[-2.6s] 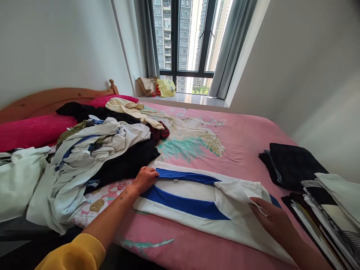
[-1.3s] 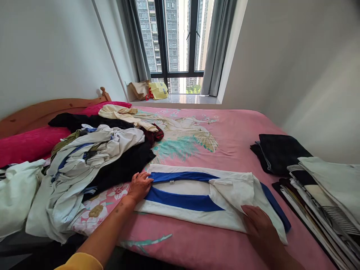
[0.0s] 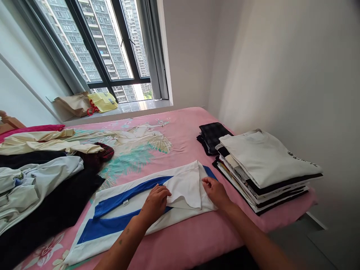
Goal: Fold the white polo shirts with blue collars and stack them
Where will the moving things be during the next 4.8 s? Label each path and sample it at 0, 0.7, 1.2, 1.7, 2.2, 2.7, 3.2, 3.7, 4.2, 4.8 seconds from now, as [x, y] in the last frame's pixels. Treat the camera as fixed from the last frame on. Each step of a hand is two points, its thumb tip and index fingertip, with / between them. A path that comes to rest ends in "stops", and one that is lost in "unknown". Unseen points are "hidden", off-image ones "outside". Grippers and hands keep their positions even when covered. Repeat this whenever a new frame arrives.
left hand: [165, 196]/[172, 196] [196, 209]/[197, 193] [194, 203]/[198, 198] [181, 204]/[187, 199] [195, 207]/[189, 206] [204, 195]/[202, 198] [193, 174]/[193, 176] [189, 175]/[189, 177] [189, 176]/[190, 171] [185, 175]/[183, 169]
right hand: [204, 182]/[202, 182] [197, 167]/[198, 170] stops

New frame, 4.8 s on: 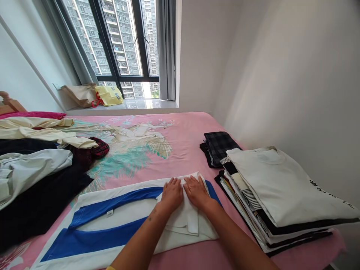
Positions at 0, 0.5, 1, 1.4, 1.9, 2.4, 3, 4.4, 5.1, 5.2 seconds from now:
white polo shirt with blue collar: [143, 216] [145, 220] [145, 219] [151, 222] [157, 223] [153, 224] [153, 224] [153, 222] [166, 218] [167, 218]
left hand: [182, 189]/[182, 181] [181, 196]/[173, 183] [125, 205]/[122, 195] [116, 215]/[112, 202] [65, 224]/[54, 233] [77, 226]/[67, 236] [79, 228]/[77, 230] [78, 228]/[77, 223] [117, 213]/[119, 205] [110, 212]/[117, 204]
right hand: [185, 185]/[185, 179] [183, 193]/[190, 180] [180, 193]/[185, 181] [185, 183]/[190, 176] [215, 247]/[212, 223] [222, 244]/[223, 232] stops

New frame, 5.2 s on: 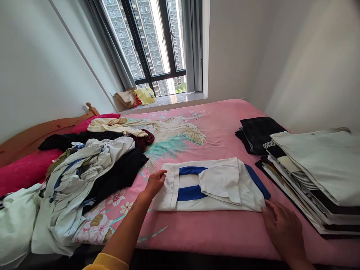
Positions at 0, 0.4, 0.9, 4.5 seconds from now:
white polo shirt with blue collar: [209, 185] [210, 186] [210, 185] [188, 186]
left hand: [167, 176]/[169, 172] [181, 178]/[175, 166] [169, 175]/[168, 167] unknown
right hand: [263, 210]/[265, 202] [263, 209]/[264, 202] [263, 210]/[265, 203] [144, 180]/[151, 171]

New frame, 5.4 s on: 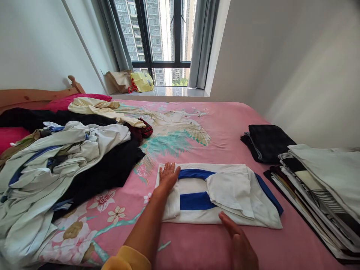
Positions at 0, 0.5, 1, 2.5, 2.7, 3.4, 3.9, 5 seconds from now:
white polo shirt with blue collar: [217, 194] [219, 194] [218, 193] [245, 189] [249, 194] [254, 189] [248, 191] [241, 189]
left hand: [178, 166]/[174, 161] [183, 198]/[181, 182] [174, 179]/[170, 168] [267, 185]/[250, 171] [254, 169]/[249, 165] [251, 154]/[249, 155] [250, 161]/[243, 161] [262, 179]/[249, 161]

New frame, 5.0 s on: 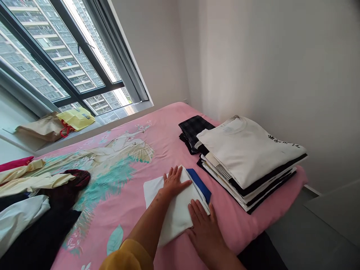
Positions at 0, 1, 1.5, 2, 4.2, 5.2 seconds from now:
white polo shirt with blue collar: [175, 203] [176, 203] [174, 206] [171, 208] [174, 256] [174, 259]
left hand: [191, 181]/[182, 166] [182, 232]/[190, 214] [183, 230]/[187, 231] [181, 233]/[186, 234] [137, 257]/[145, 243] outside
right hand: [191, 225]/[187, 204] [207, 226]/[208, 228] [193, 224]/[196, 230] [187, 226]/[190, 235] [208, 235]/[210, 232] outside

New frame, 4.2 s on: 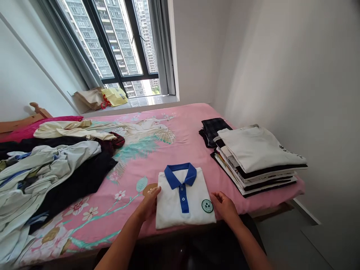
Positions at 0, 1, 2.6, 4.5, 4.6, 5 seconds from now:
left hand: [164, 188]/[166, 186] [163, 226]/[163, 230] [160, 177]/[156, 187] [158, 179]/[158, 190] [159, 182]/[159, 192] [157, 185]/[160, 192]
right hand: [211, 194]/[211, 196] [211, 218]/[209, 220] [202, 174]/[205, 181] [203, 177]/[205, 184] [203, 179]/[205, 186] [206, 179]/[205, 187]

